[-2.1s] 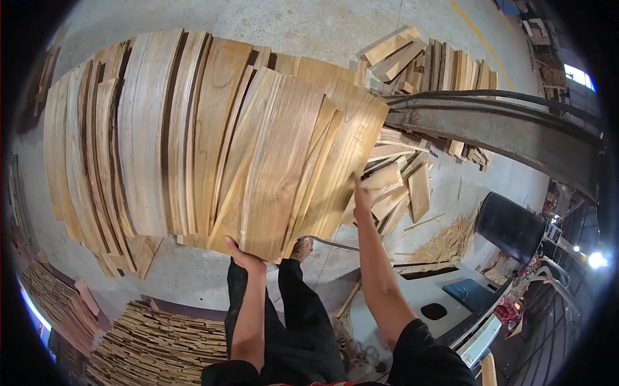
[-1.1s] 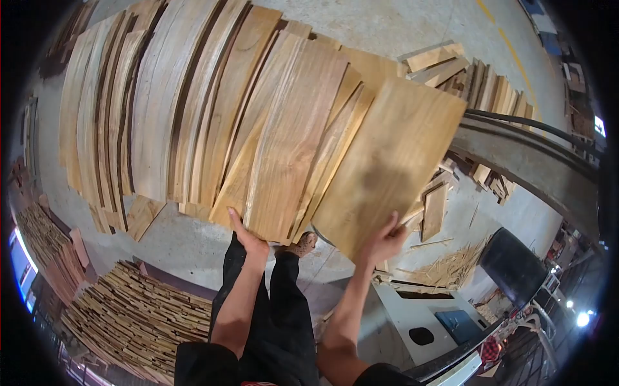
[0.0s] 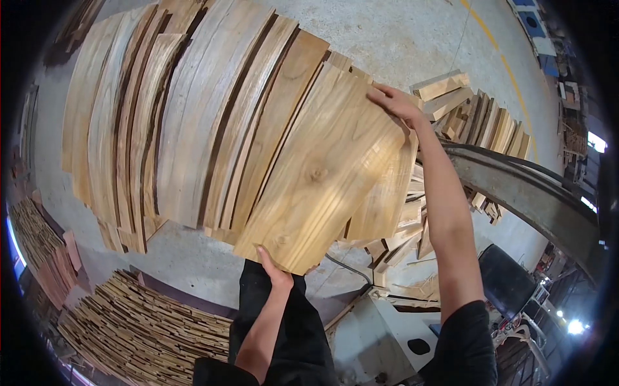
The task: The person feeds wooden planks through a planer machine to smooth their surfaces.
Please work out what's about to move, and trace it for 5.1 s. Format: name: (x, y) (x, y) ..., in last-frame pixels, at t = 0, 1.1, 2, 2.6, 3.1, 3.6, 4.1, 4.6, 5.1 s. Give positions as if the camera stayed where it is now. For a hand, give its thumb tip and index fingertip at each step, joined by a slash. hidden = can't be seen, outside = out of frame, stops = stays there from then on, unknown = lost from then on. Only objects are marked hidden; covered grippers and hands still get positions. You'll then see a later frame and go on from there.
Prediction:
wide golden plank with knots: (324, 174) (325, 189) (378, 336) (399, 375) outside outside outside outside outside
left hand: (256, 247)/(263, 234) (244, 259)/(260, 241) (283, 320)/(300, 311) (355, 344)/(356, 318) (382, 384)/(365, 323) (414, 366)/(414, 305) (430, 348)/(416, 327) outside/(412, 384) outside
right hand: (366, 92)/(368, 89) (371, 110)/(369, 119) (461, 333)/(460, 315) outside/(447, 369) outside outside outside outside outside

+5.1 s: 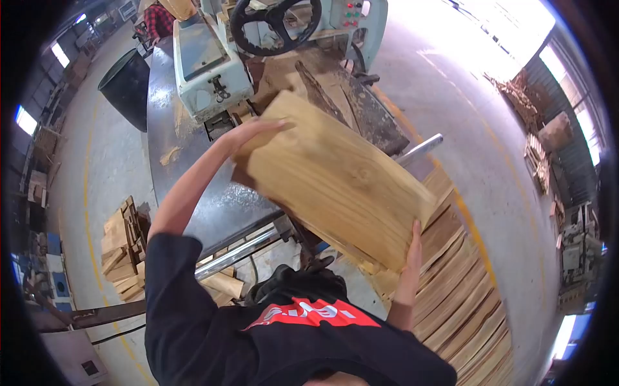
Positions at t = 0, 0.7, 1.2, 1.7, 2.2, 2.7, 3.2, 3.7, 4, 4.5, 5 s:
wide golden plank with knots: (339, 176) (342, 148) (302, 150) (200, 192) (135, 211) (176, 186) (185, 156) (176, 123) (181, 125) (186, 125) (145, 139)
pinkish-brown plank: hidden hidden hidden (316, 153) (316, 153) (316, 153) (316, 153) (316, 153) (316, 153) (306, 156) (289, 147)
left hand: (284, 122)/(279, 125) (295, 110)/(284, 90) (324, 186)/(302, 168) (246, 205)/(237, 194) (238, 262)/(203, 221) (244, 264)/(212, 230) (236, 235)/(206, 199) (218, 195)/(193, 163) (213, 182)/(190, 154) (206, 167)/(181, 149) (232, 213)/(215, 191)
right hand: (420, 221)/(406, 219) (388, 202)/(387, 204) (384, 174)/(401, 166) (312, 203)/(329, 204) (252, 232)/(249, 202) (270, 230)/(274, 211) (239, 204)/(239, 190) (222, 158)/(223, 154) (214, 150)/(217, 143) (323, 199)/(342, 162) (302, 195)/(323, 167)

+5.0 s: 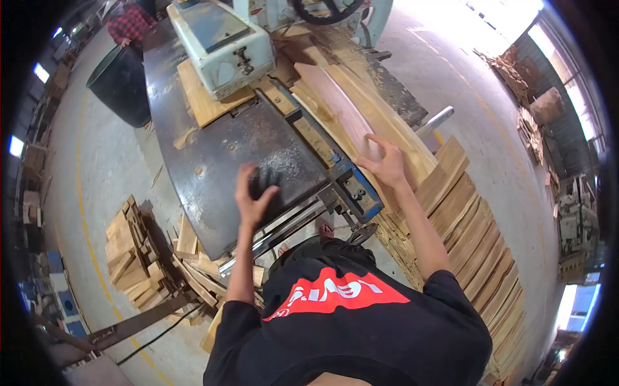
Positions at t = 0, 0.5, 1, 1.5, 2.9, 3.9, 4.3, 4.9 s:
pinkish-brown plank: (343, 114) (281, 187) (279, 186) (275, 146) (252, 104) (173, 38) (173, 38) hidden
pale streaked plank: hidden (364, 126) (364, 126) (364, 126) (368, 122) (269, 173) (273, 149) (263, 131)
left hand: (276, 189)/(255, 167) (333, 258)/(275, 215) (318, 253)/(271, 220) (314, 211)/(280, 184) (259, 137)/(231, 127) (308, 242)/(262, 208) (318, 221)/(282, 187) (297, 193)/(266, 163)
right hand: (356, 161)/(370, 135) (321, 183)/(293, 193) (303, 191)/(300, 180) (299, 195)/(294, 176) (357, 150)/(382, 116) (287, 165)/(274, 171) (295, 188)/(291, 170) (276, 164)/(274, 147)

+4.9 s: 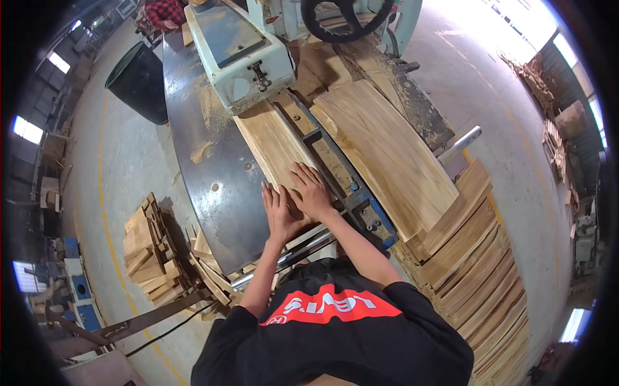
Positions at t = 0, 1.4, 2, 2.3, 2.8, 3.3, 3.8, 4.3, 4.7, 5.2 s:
pale streaked plank: (279, 154) (258, 126) (248, 117) hidden hidden hidden hidden hidden hidden hidden
wide tan plank with dark grain: (389, 154) (382, 144) (378, 146) (371, 133) (301, 180) (249, 223) (264, 178) (245, 126) (199, 111) (161, 131)
left hand: (312, 219)/(282, 187) (266, 156)/(246, 143) (267, 158)/(245, 147) (267, 159)/(247, 147) (254, 165)/(238, 157) (305, 276)/(259, 240) (315, 240)/(278, 212) (292, 200)/(253, 172) (278, 181)/(242, 159) (264, 171)/(236, 161)
right hand: (292, 189)/(291, 171) (398, 189)/(425, 156) (397, 195)/(405, 173) (407, 187)/(411, 168) (374, 182)/(374, 165) (310, 203)/(307, 191) (308, 214)/(304, 197) (281, 169)/(279, 158) (269, 149)/(265, 140) (274, 131)/(274, 123)

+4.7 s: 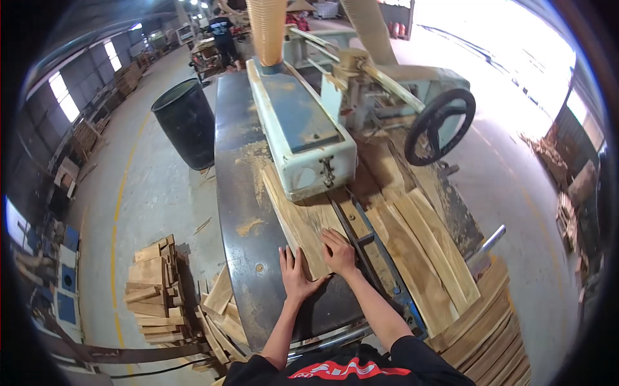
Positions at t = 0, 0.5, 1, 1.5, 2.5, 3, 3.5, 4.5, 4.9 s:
wide tan plank with dark grain: (305, 222) (291, 272) (281, 260) (281, 260) (281, 260) hidden hidden hidden hidden
narrow wavy-edged plank: (414, 265) (414, 265) (414, 265) (414, 265) (410, 265) (403, 286) (316, 307) (330, 288) (338, 272)
left hand: (328, 276)/(297, 249) (316, 265)/(290, 249) (316, 265)/(298, 252) (312, 264)/(298, 252) (314, 264)/(301, 253) (305, 261)/(297, 253) (279, 305)/(318, 281) (350, 327)/(327, 305) (347, 312)/(338, 291)
right hand: (325, 244)/(322, 235) (339, 233)/(339, 225) (423, 282)/(447, 262) (416, 289)/(443, 264) (414, 292)/(436, 276) (408, 302)/(409, 297) (338, 352)/(336, 332) (362, 334)/(367, 319) (349, 345)/(354, 314)

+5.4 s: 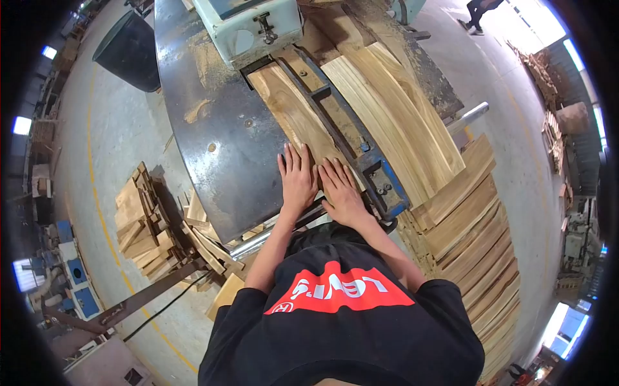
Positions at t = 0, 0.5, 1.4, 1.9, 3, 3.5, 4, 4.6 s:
narrow wavy-edged plank: (298, 124) (278, 142) (164, 229) hidden hidden hidden hidden hidden
narrow yellowish plank: (385, 130) (385, 130) (383, 123) (379, 101) (299, 122) (285, 102) (274, 89) (271, 80)
left hand: (316, 166)/(302, 145) (273, 184)/(273, 171) (154, 237)/(158, 240) (204, 210)/(198, 202) (343, 206)/(315, 169) (318, 170)/(295, 134) (298, 137)/(274, 104) (293, 121)/(260, 100)
right hand: (326, 202)/(322, 166) (301, 227)/(293, 183) (391, 166)/(401, 140) (401, 149)/(406, 126) (324, 168)/(323, 159) (302, 135)/(300, 125) (283, 106)/(280, 97) (378, 112)/(389, 98)

